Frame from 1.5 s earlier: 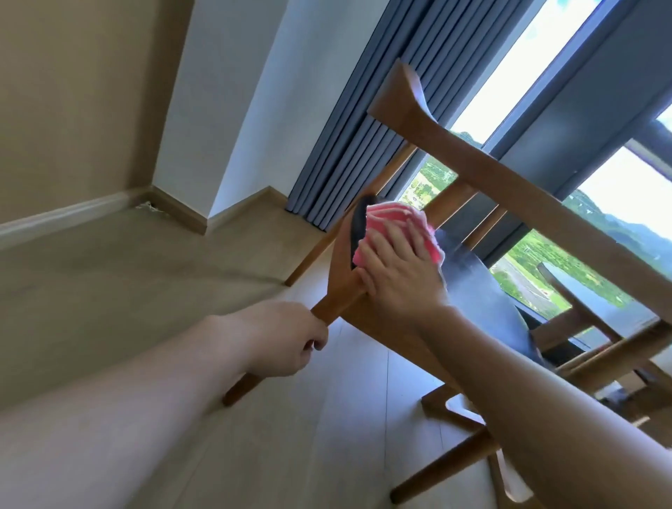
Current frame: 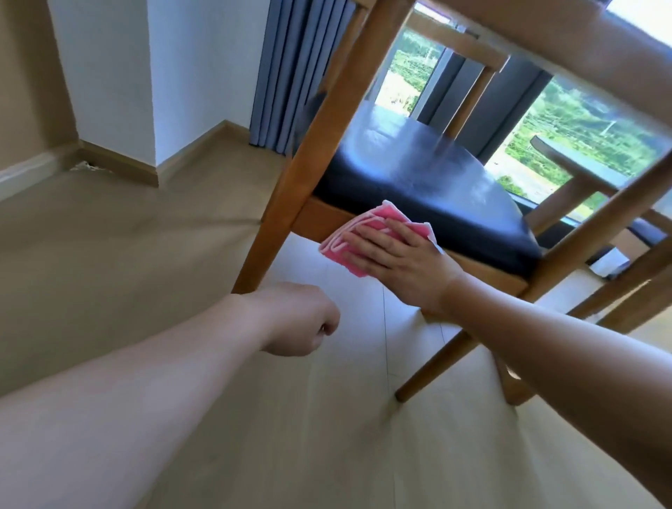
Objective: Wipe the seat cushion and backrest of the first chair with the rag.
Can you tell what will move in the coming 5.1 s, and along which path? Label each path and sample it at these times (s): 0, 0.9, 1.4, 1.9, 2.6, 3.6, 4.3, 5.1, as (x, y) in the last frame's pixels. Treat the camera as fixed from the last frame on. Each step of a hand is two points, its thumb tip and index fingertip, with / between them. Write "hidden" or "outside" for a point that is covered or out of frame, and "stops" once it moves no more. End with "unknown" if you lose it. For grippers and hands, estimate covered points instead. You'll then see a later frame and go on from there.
pink rag with white trim: (373, 236) (518, 298) (389, 243) (333, 219) (407, 253) (461, 361) hidden hidden
left hand: (323, 328)/(331, 334) (351, 345)/(353, 355) (314, 328)/(321, 338) (289, 325)/(294, 332) (352, 343)/(352, 353) (400, 361)/(414, 337) unknown
right hand: (379, 265)/(347, 242) (527, 330)/(490, 302) (397, 276)/(365, 247) (341, 250)/(308, 224) (419, 285)/(384, 262) (481, 378)/(450, 363) unknown

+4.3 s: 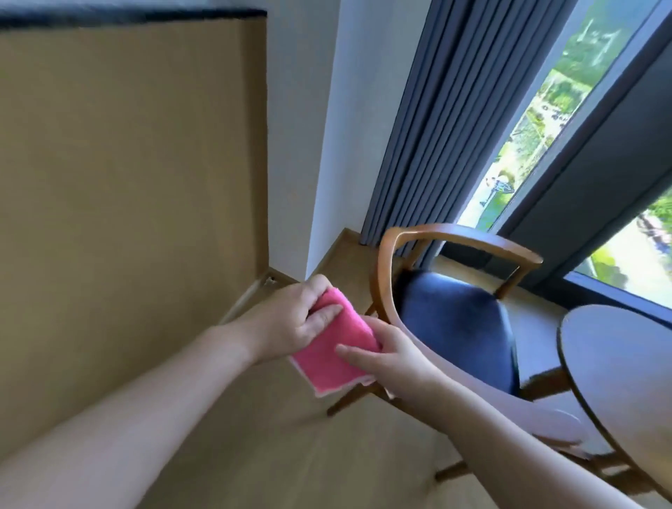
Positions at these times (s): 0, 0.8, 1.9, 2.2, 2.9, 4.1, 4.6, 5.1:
pink rag with white trim: (336, 344) (346, 100) (359, 100) (380, 160) (385, 230) (407, 218) (377, 235) (382, 268)
left hand: (343, 305)/(336, 310) (362, 46)/(351, 50) (360, 76)/(355, 78) (371, 153)/(374, 144) (380, 229)/(380, 230) (351, 260)/(363, 254) (346, 274)/(359, 272) (345, 294)/(359, 294)
right hand: (335, 347)/(336, 331) (357, 126)/(360, 112) (369, 112)/(374, 106) (391, 159)/(407, 146) (379, 218)/(390, 216) (393, 238)/(403, 231) (368, 251)/(373, 232) (377, 285)/(376, 262)

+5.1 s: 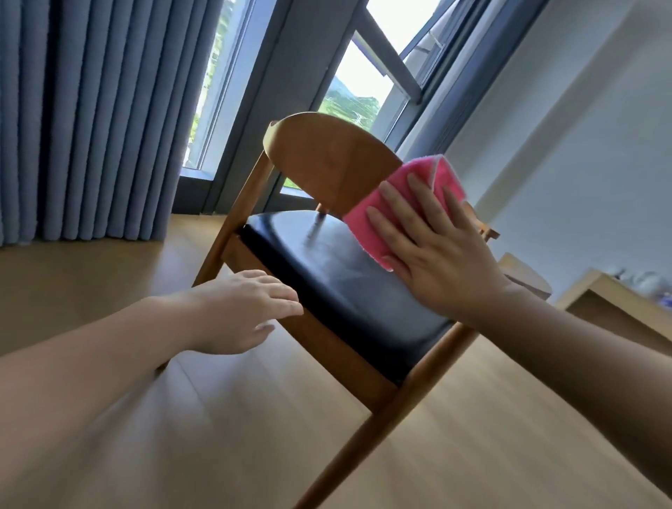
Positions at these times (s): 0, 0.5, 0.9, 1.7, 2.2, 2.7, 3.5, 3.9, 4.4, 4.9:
pink rag with white trim: (402, 205) (495, 281) (471, 265) (311, 137) (287, 119) (260, 154) (224, 233) (232, 235) (267, 274) (340, 347)
left hand: (290, 322)/(320, 298) (311, 338)/(342, 312) (310, 334)/(341, 309) (203, 253)/(232, 226) (159, 241)/(190, 216) (141, 241)/(169, 213) (161, 288)/(186, 273) (166, 292)/(191, 276) (205, 332)/(233, 320) (232, 385)/(264, 375)
right hand: (388, 246)/(378, 199) (485, 310)/(484, 276) (472, 293)/(462, 262) (284, 183)/(275, 138) (258, 166)/(266, 134) (252, 175)/(252, 152) (219, 263)/(202, 243) (229, 264)/(209, 240) (263, 304)/(241, 280) (351, 382)/(321, 355)

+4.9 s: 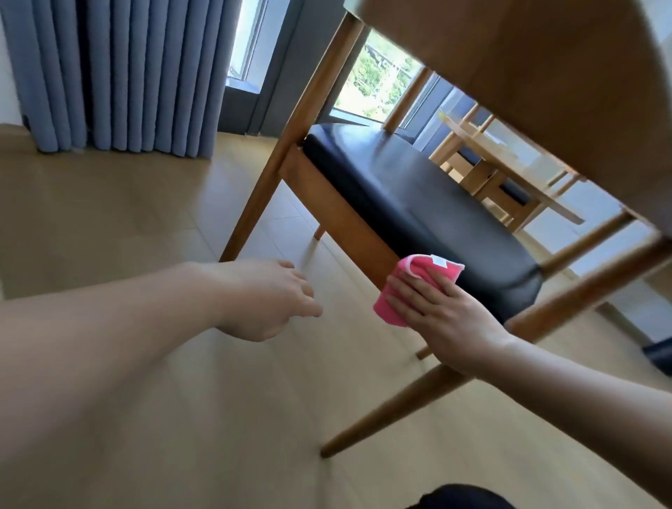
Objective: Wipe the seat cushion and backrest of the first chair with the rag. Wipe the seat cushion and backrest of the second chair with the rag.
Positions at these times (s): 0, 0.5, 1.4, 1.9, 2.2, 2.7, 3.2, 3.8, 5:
pink rag with white trim: (416, 285) (489, 349) (392, 263) (321, 179) (295, 151) (312, 173) (413, 278) (494, 346) hidden
left hand: (300, 314)/(333, 307) (314, 336)/(347, 327) (276, 306)/(303, 305) (231, 270)/(260, 269) (217, 265)/(240, 267) (234, 263)/(260, 264) (306, 307)/(339, 302) (324, 310)/(351, 301) unknown
right hand: (426, 325)/(393, 292) (503, 391)/(466, 359) (389, 295)/(359, 261) (303, 208)/(285, 170) (276, 176)/(265, 142) (303, 208)/(282, 173) (415, 313)/(381, 285) (517, 398)/(470, 371) unknown

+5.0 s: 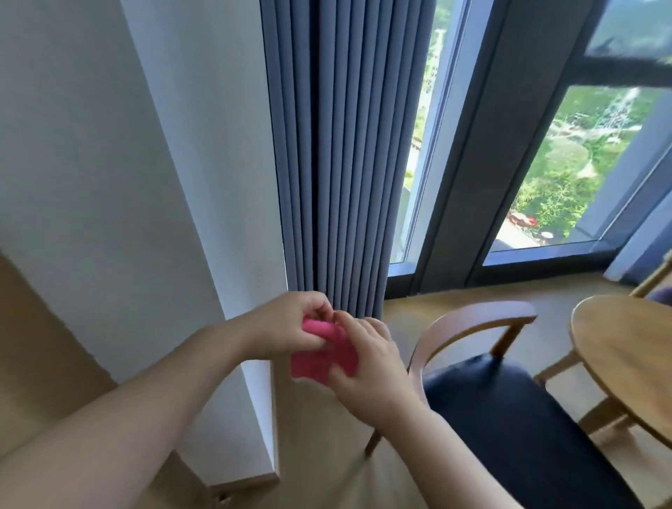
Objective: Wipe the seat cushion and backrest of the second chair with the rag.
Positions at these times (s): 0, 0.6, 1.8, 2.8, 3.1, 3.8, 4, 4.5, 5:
pink rag with white trim: (323, 353) outside outside outside outside (643, 207) (574, 174) (448, 137) (444, 172)
left hand: (332, 344)/(332, 329) outside outside outside outside outside (635, 130)/(624, 138) (515, 159)/(513, 157) (489, 169)/(493, 182)
right hand: (325, 363)/(322, 316) outside outside outside outside (614, 225)/(626, 212) (543, 193)/(562, 183) (400, 119)/(413, 116) (406, 136)/(403, 146)

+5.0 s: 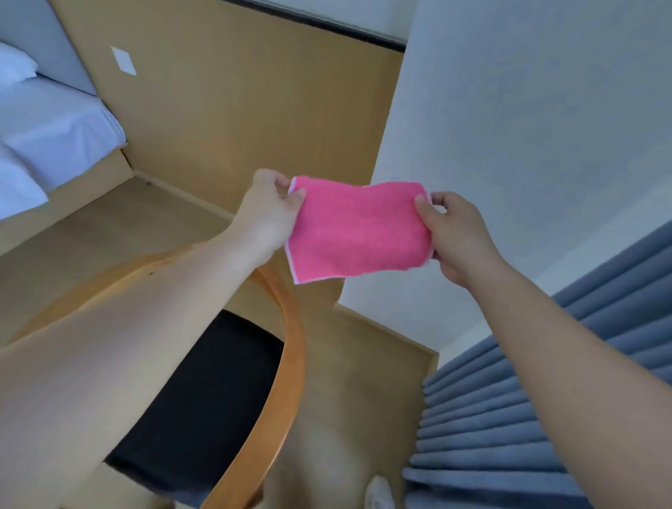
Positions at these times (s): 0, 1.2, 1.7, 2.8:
pink rag with white trim: (359, 228) (384, 379) (350, 360) (310, 344)
left hand: (302, 185)/(290, 184) (376, 370)/(387, 370) (338, 373)/(349, 365) (285, 433)/(295, 414)
right hand: (420, 194)/(414, 201) (385, 361)/(383, 373) (349, 364)/(347, 350) (308, 348)/(302, 337)

